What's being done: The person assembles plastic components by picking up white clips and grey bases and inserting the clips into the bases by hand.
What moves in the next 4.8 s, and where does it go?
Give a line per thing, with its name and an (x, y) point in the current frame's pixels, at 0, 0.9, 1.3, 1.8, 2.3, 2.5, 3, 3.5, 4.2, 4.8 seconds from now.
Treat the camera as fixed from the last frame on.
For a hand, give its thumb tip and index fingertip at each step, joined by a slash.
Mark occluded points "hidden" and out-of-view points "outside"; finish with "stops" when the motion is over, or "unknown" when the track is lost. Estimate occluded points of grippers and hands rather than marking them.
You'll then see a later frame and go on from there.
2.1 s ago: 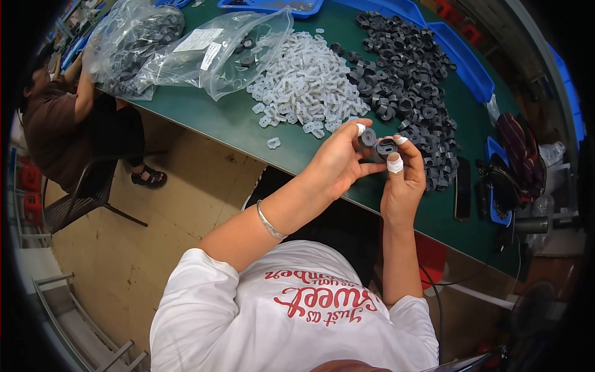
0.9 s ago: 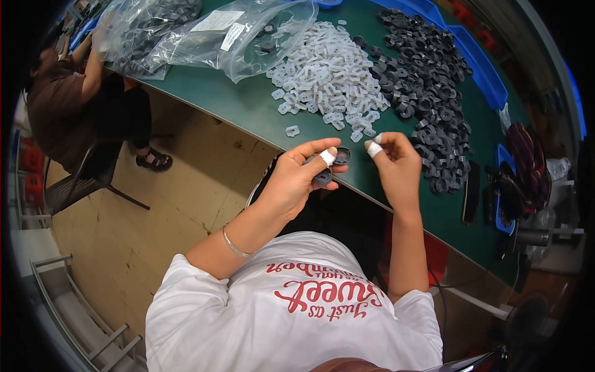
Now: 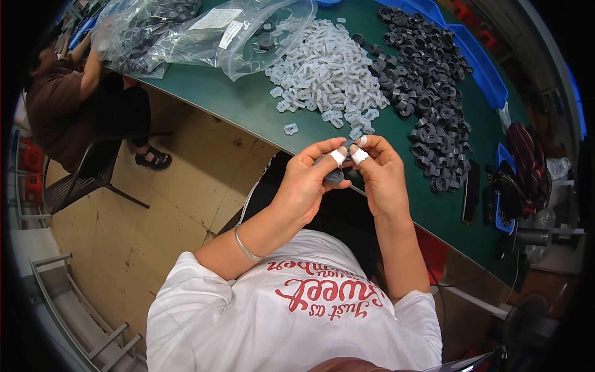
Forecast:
grey plastic base: (334, 176) (318, 165) (330, 180) (323, 196) (316, 179) (313, 172) (317, 168) (369, 171) hidden hidden
grey plastic base: (349, 154) (338, 159) (348, 164) (351, 165) (353, 166) (342, 157) hidden hidden hidden hidden
white plastic clip: (350, 150) (348, 160) (347, 165) hidden hidden hidden hidden hidden hidden hidden
left hand: (340, 151)/(343, 143) (339, 162)/(339, 153) (344, 156)/(349, 154) (348, 165)/(351, 175) (342, 178)/(350, 153) (335, 170)/(340, 143) (311, 160)/(322, 159) (366, 168)/(370, 165) (389, 162)/(391, 141) (388, 179)/(393, 157)
right hand: (358, 147)/(360, 141) (354, 165)/(352, 154) (359, 164)/(355, 154) (367, 167)/(365, 157) (363, 161)/(363, 147) (351, 156)/(352, 137) (326, 63)/(323, 55) (410, 140)/(410, 125) (418, 143)/(422, 130) (420, 151)/(421, 135)

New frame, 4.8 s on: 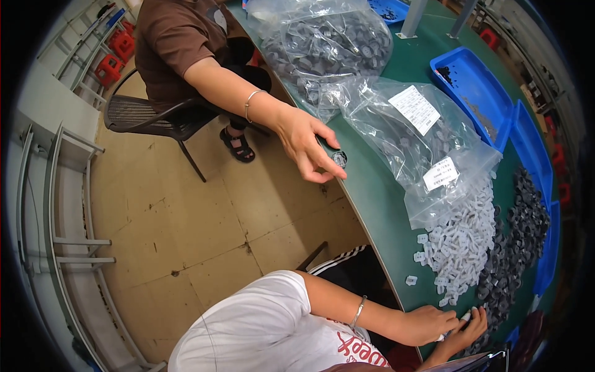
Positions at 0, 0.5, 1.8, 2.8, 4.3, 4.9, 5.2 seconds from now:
right hand: (467, 320)/(477, 310) (468, 320)/(476, 312) (468, 317)/(477, 312) (470, 319)/(478, 310) (340, 183)/(340, 161) (345, 182)/(343, 162) (341, 180)/(340, 159)

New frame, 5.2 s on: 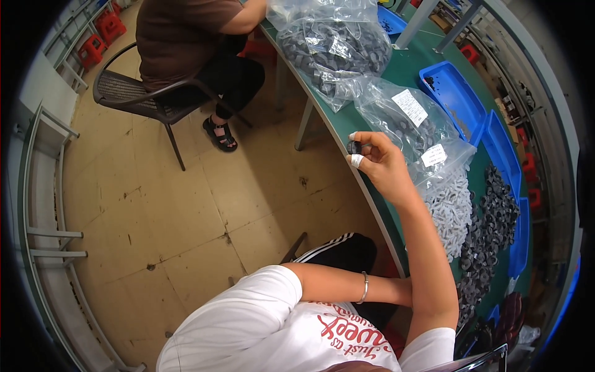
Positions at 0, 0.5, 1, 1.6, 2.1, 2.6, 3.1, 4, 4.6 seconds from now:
grey plastic base: hidden hidden (428, 276) (426, 287) (430, 291) (424, 285) (416, 282) (420, 277) (420, 277)
grey plastic base: hidden hidden (441, 276) (443, 287) (444, 290) (437, 288) (432, 286) (434, 279) (433, 278)
grey base with shiny insert: (354, 147) (357, 147) (361, 142) (365, 137) stops
white plastic clip: hidden hidden hidden hidden hidden hidden (439, 269) (453, 283) (438, 283)
left hand: (439, 309)/(448, 298) (434, 303)/(434, 295) (443, 286)/(444, 275) (443, 278)/(442, 287) (447, 282)/(444, 293) (432, 295)/(440, 282) (426, 295)/(434, 282) (430, 286)/(440, 273) (429, 285)/(439, 273)
right hand: (352, 158)/(351, 141) (353, 157)/(355, 138) (343, 155)/(353, 135) (372, 298)/(380, 283) (392, 316)/(404, 305) (453, 303)/(456, 299) (441, 274)/(447, 268) (455, 286)/(456, 280) (442, 287)/(445, 283)

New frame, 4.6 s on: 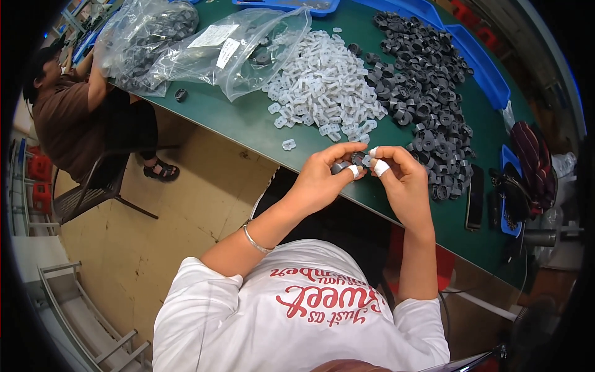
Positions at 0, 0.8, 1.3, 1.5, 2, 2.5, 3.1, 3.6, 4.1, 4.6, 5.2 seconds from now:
grey plastic base: (338, 167) (336, 165) (334, 165) (332, 164) (334, 163) (344, 174) (355, 180) (354, 182) (342, 182) (346, 187) (340, 177)
grey plastic base: (359, 159) (354, 159) (353, 163) (356, 163) (359, 168) (373, 164) (393, 166) (381, 172) (374, 180) (365, 180) (279, 51)
white plastic clip: (367, 161) (354, 159) (356, 163) (356, 165) (358, 168) hidden hidden hidden hidden hidden hidden
left hand: (358, 169)/(365, 149) (353, 169)/(359, 151) (354, 166)/(354, 154) (351, 164)/(356, 151) (353, 160)/(359, 153) (354, 154)/(365, 161) (368, 193)/(365, 155) (363, 194)/(367, 156) (363, 184)/(367, 171) (364, 191)/(368, 169) (296, 67)/(300, 62)
right hand: (377, 162)/(379, 155) (363, 158)/(363, 153) (366, 167)/(362, 158) (368, 166)/(364, 158) (364, 168)/(363, 163) (379, 168)/(380, 159) (392, 170)/(390, 159) (382, 176)/(380, 162) (383, 180)/(381, 170) (378, 179)/(377, 160) (391, 161)/(392, 143)

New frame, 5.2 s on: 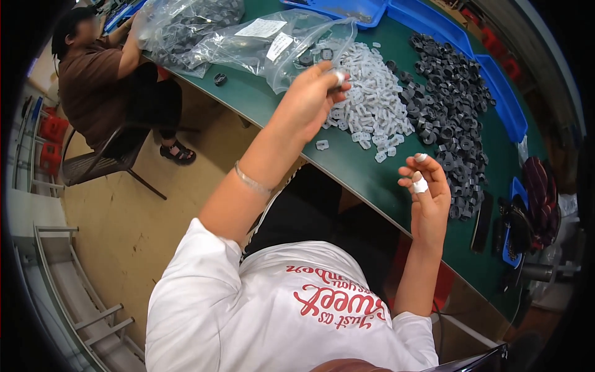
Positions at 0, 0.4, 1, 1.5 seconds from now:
grey plastic base: (365, 182) (362, 175) (371, 174) (378, 178)
white plastic clip: (380, 157) (381, 155) (388, 176) (383, 176)
left hand: (341, 72)/(342, 68) (368, 186)/(372, 162) (365, 186)/(377, 165) (370, 189)/(383, 168)
right hand: (414, 173)/(417, 157) (387, 164)/(389, 154) (394, 175)/(392, 165) (393, 181)/(393, 174)

